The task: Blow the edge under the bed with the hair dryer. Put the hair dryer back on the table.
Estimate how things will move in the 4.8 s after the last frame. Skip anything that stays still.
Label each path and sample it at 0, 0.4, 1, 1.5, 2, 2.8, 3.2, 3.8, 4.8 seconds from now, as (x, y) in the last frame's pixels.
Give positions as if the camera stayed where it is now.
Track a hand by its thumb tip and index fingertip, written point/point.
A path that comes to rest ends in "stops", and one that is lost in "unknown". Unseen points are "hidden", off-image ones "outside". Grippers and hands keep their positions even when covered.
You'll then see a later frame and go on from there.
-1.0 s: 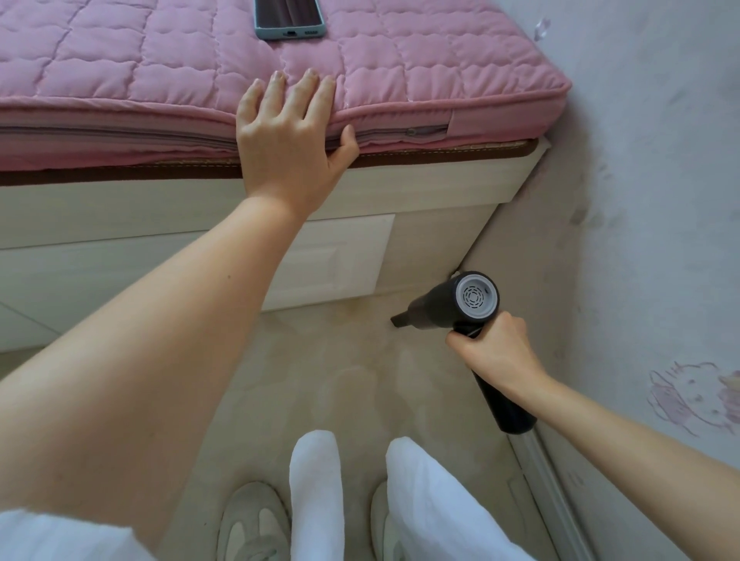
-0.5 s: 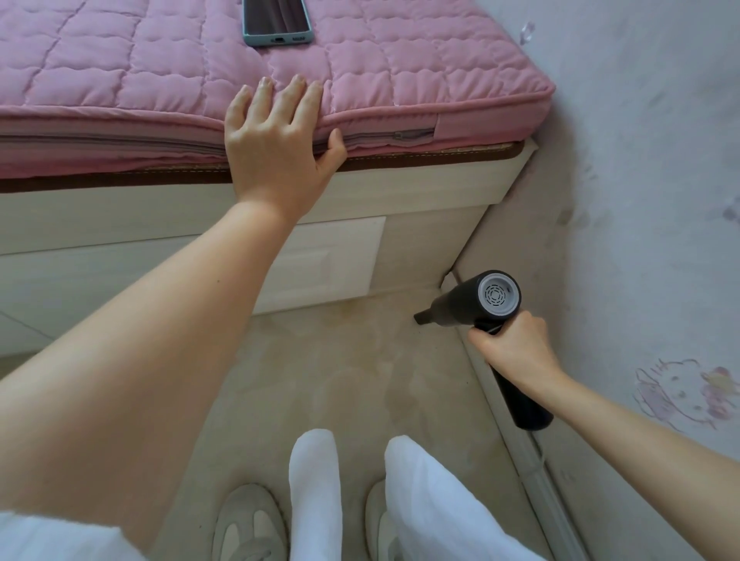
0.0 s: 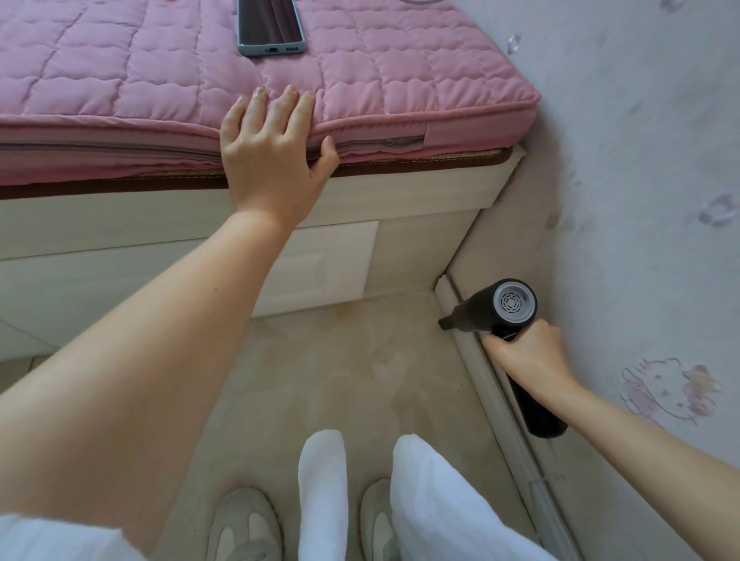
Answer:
black handheld hair dryer: (501, 315) (498, 322) (466, 331) (453, 336) (441, 336) (492, 347) (515, 342) (515, 352) (496, 304)
left hand: (318, 129)/(298, 94) (317, 134)/(296, 97) (317, 134)/(296, 95) (316, 134)/(295, 96) (316, 134)/(295, 96) (316, 139)/(293, 99) (315, 141)/(292, 99) (315, 143)/(292, 99) (310, 198)/(290, 142)
right hand: (490, 335)/(509, 351) (486, 342)/(508, 360) (459, 356)/(479, 368) (451, 363)/(470, 371) (442, 365)/(461, 365) (489, 375)/(507, 383) (504, 363)/(524, 379) (507, 378)/(529, 392) (488, 334)/(501, 340)

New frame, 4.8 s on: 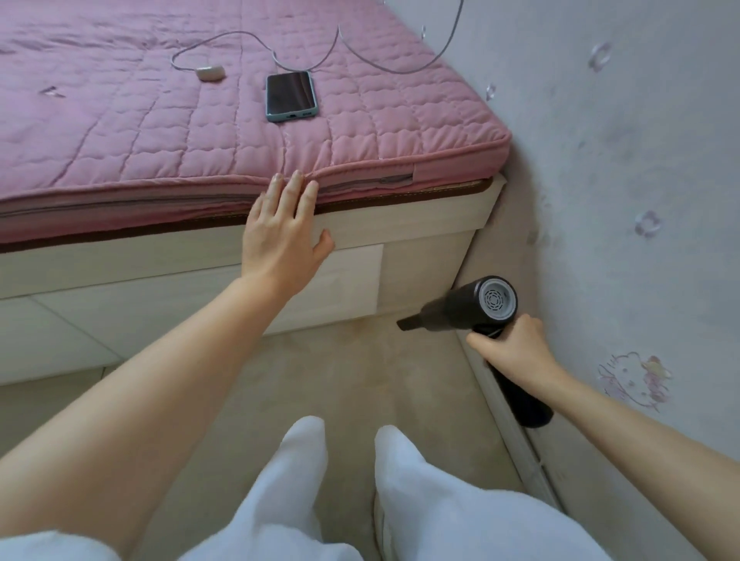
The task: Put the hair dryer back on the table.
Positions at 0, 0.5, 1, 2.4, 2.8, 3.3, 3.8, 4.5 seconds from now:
black handheld hair dryer: (481, 311) (451, 283) (288, 138) hidden hidden hidden hidden hidden
left hand: (321, 228)/(305, 186) (326, 338)/(309, 253) (214, 184)/(218, 134) unknown
right hand: (474, 337)/(489, 343) (432, 331)/(429, 311) (280, 175)/(281, 179) unknown

